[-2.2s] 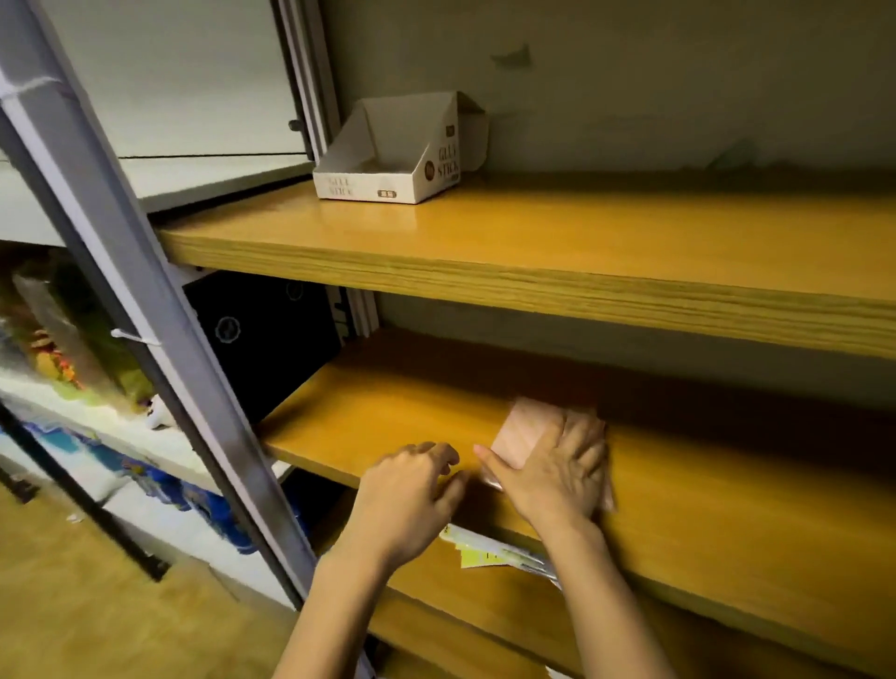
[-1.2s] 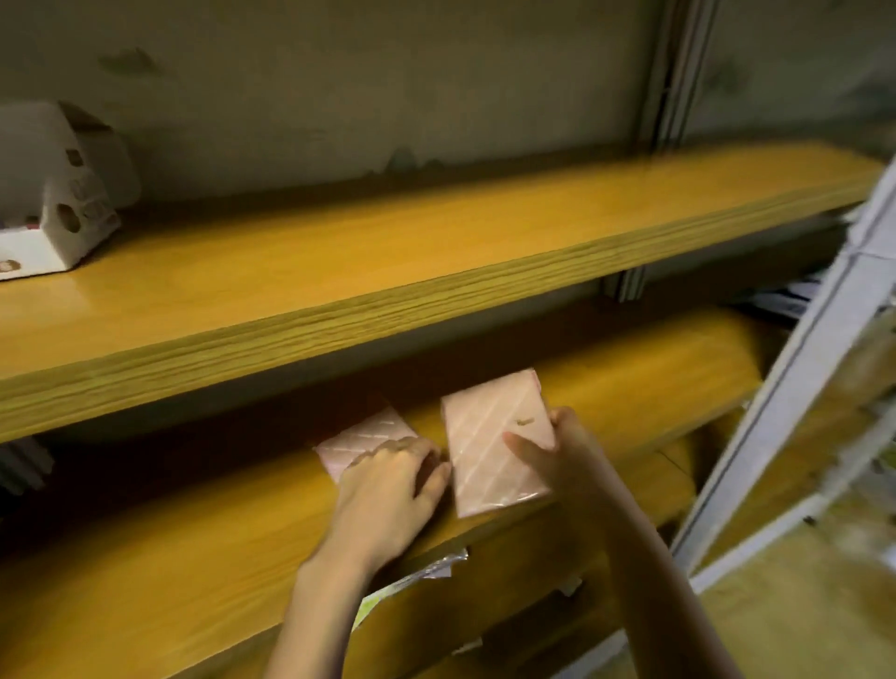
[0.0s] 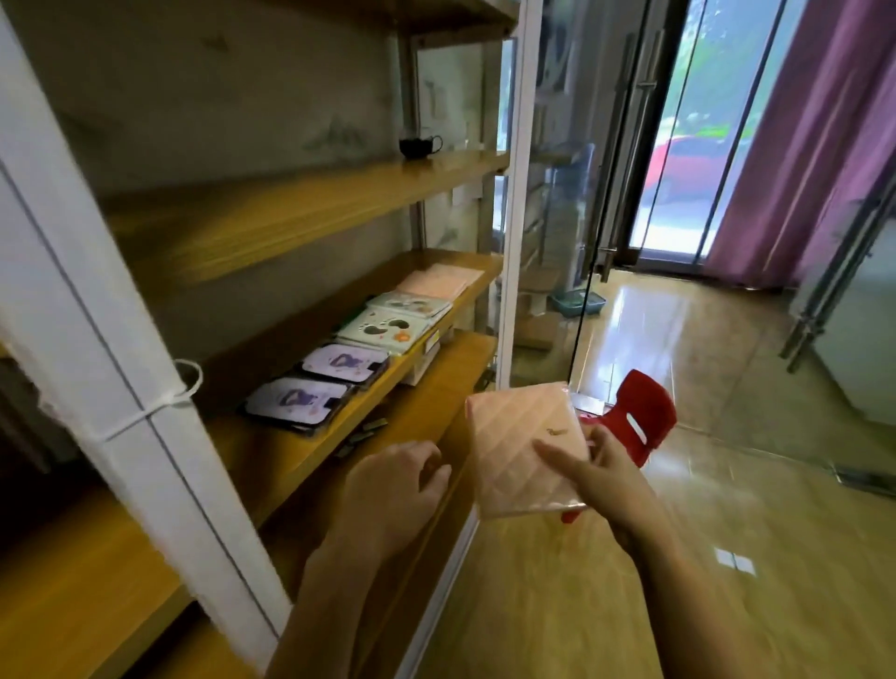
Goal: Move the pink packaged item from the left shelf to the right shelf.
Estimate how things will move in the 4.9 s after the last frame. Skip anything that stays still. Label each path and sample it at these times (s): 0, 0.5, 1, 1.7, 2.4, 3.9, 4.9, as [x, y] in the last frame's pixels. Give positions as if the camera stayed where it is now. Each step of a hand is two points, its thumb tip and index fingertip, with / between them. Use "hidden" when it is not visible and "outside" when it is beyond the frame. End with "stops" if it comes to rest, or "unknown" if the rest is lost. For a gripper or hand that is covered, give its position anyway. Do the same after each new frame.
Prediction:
pink quilted packaged notebook: [526, 449] [520, 318] [467, 277] [429, 284] stops
left hand: [457, 457]/[454, 448] [477, 309]/[472, 310] [439, 273]/[435, 275] [412, 272]/[401, 280] [379, 360]/[359, 372] unknown
right hand: [535, 438]/[556, 425] [525, 307]/[541, 303] [473, 269]/[478, 263] [433, 265]/[429, 257] [386, 340]/[359, 339] unknown

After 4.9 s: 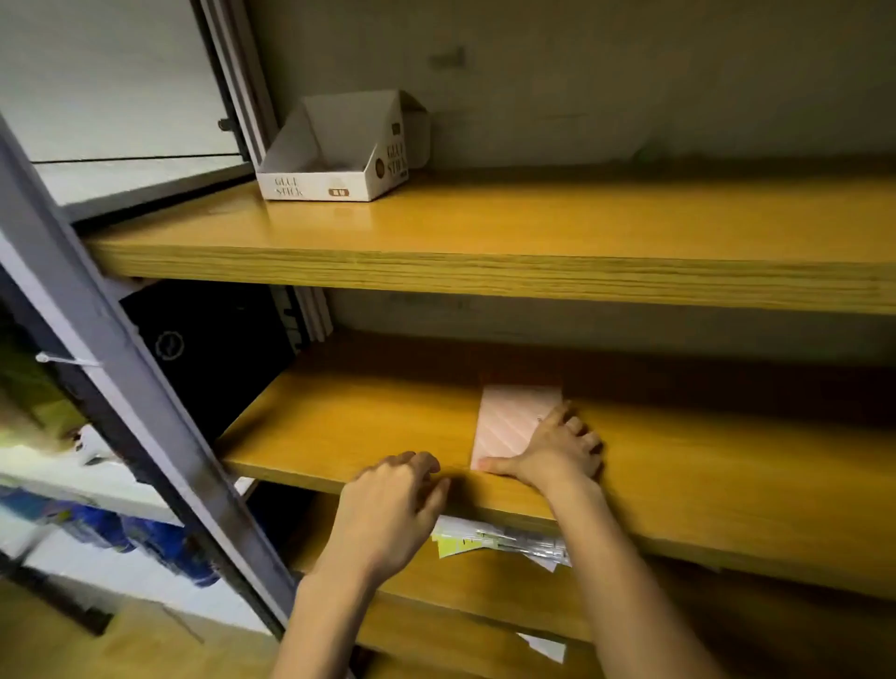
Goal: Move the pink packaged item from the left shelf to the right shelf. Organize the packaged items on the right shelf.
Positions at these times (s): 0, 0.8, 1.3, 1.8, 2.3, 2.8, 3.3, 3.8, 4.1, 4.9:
pink quilted packaged notebook: [515, 427] [729, 504] outside outside hidden outside outside outside outside outside
left hand: [455, 466]/[450, 452] [669, 479]/[660, 459] outside outside unknown
right hand: [476, 460]/[566, 398] [766, 511]/[771, 505] outside unknown

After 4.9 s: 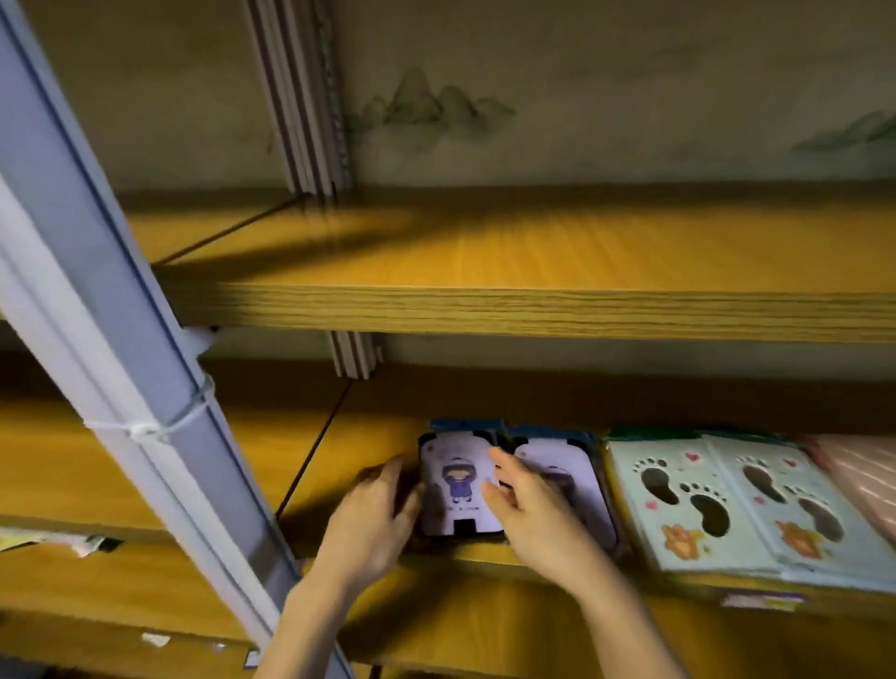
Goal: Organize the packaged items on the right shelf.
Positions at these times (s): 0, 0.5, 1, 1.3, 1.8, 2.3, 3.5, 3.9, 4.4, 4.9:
stack of purple cartoon packages: [459, 483] [462, 473] [433, 483] [427, 481] [418, 477] stops
stack of purple cartoon packages: [564, 486] [564, 486] [564, 486] [564, 486] [563, 488] [548, 485] [538, 484] stops
stack of green footprint packages: [683, 504] [683, 504] [683, 504] [683, 504] [683, 504] [683, 504] [681, 499] [671, 496] [679, 493] [667, 492]
left hand: [422, 477]/[406, 440] [447, 459]/[435, 424] [417, 463]/[416, 444] [414, 461]/[409, 453] [549, 488]/[552, 460] [534, 496]/[545, 469] [672, 512]/[639, 455] [665, 498]/[651, 452] [693, 493]/[698, 461] [659, 487]/[673, 460]
right hand: [481, 474]/[485, 433] [459, 478]/[492, 435] [432, 477]/[467, 442] [427, 473]/[459, 434] [569, 490]/[596, 455] [547, 497]/[571, 462] [708, 504]/[715, 454] [688, 506]/[705, 449] [688, 509]/[709, 449] [679, 500]/[703, 451]

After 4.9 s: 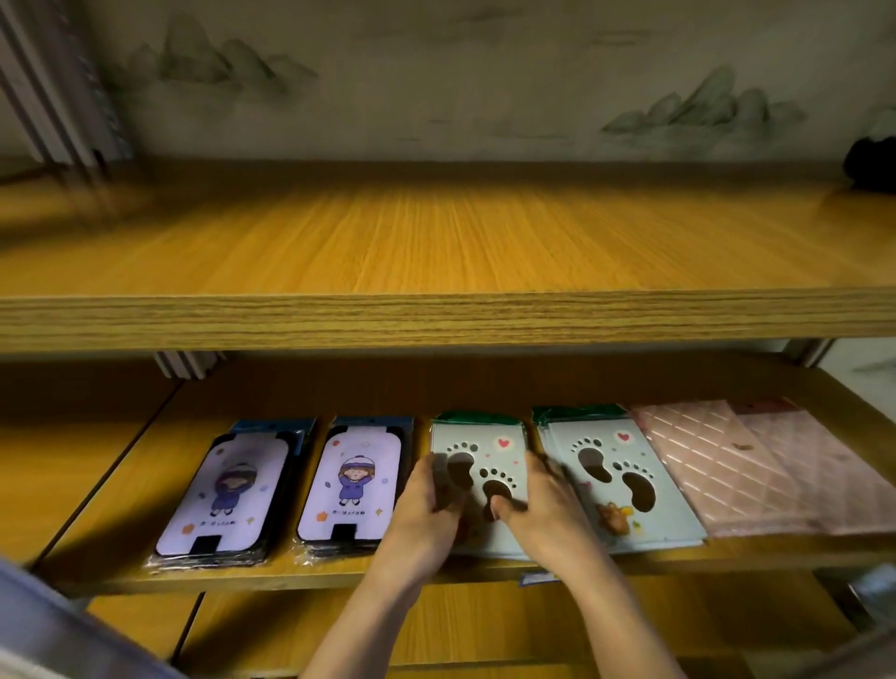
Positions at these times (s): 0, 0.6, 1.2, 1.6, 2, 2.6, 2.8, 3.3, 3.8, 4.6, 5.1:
pink quilted packaged notebook: [721, 463] [721, 463] [721, 463] [721, 463] [721, 463] [721, 463] [721, 463] [699, 456] [694, 452] [698, 448] [703, 459]
pink quilted packaged notebook: [823, 468] [823, 468] [823, 468] [823, 468] [823, 468] [823, 468] [823, 468] [823, 468] [823, 468] [823, 468] [800, 468]
stack of green footprint packages: [615, 479] [615, 479] [605, 478] [598, 471] [600, 472] [585, 465] [588, 467] [606, 471] stops
left hand: [462, 479]/[468, 453] [462, 493]/[460, 444] [552, 484]/[538, 430] [611, 496]/[566, 443] [615, 497]/[579, 448] [592, 492]/[548, 438] [599, 494]/[552, 447] [738, 493]/[695, 433] [718, 488]/[685, 443] [710, 490]/[662, 436] [863, 497]/[814, 436]
right hand: [487, 488]/[521, 434] [486, 507]/[514, 437] [636, 485]/[646, 453] [629, 488]/[640, 432] [627, 485]/[638, 424] [612, 485]/[621, 424] [663, 463]/[668, 399] [761, 478]/[761, 415] [753, 484]/[745, 418] [745, 484]/[744, 407] [851, 456]/[842, 429]

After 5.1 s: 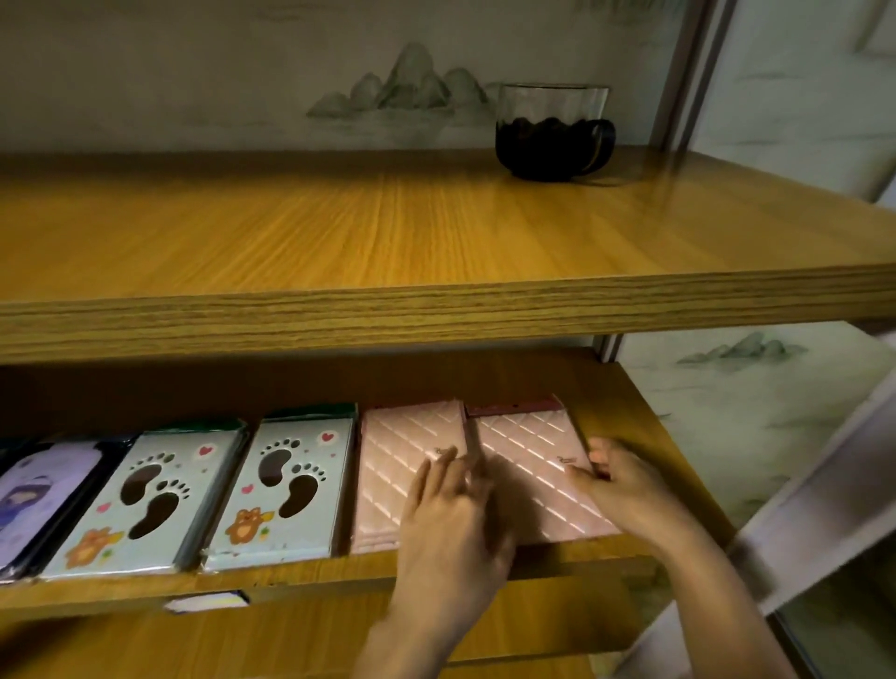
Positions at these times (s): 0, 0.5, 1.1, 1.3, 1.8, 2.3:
pink quilted packaged notebook: [539, 472] [543, 467] [546, 466] [541, 467] [562, 467] [545, 464]
left hand: [524, 509]/[503, 442] [532, 518]/[502, 452] [531, 515]/[506, 450] [531, 515]/[504, 449] [561, 521]/[493, 448] [547, 503]/[511, 440]
right hand: [562, 460]/[583, 430] [547, 457]/[561, 453] [544, 450]/[559, 454] [545, 449]/[560, 445] [572, 473]/[576, 451] [570, 463]/[581, 433]

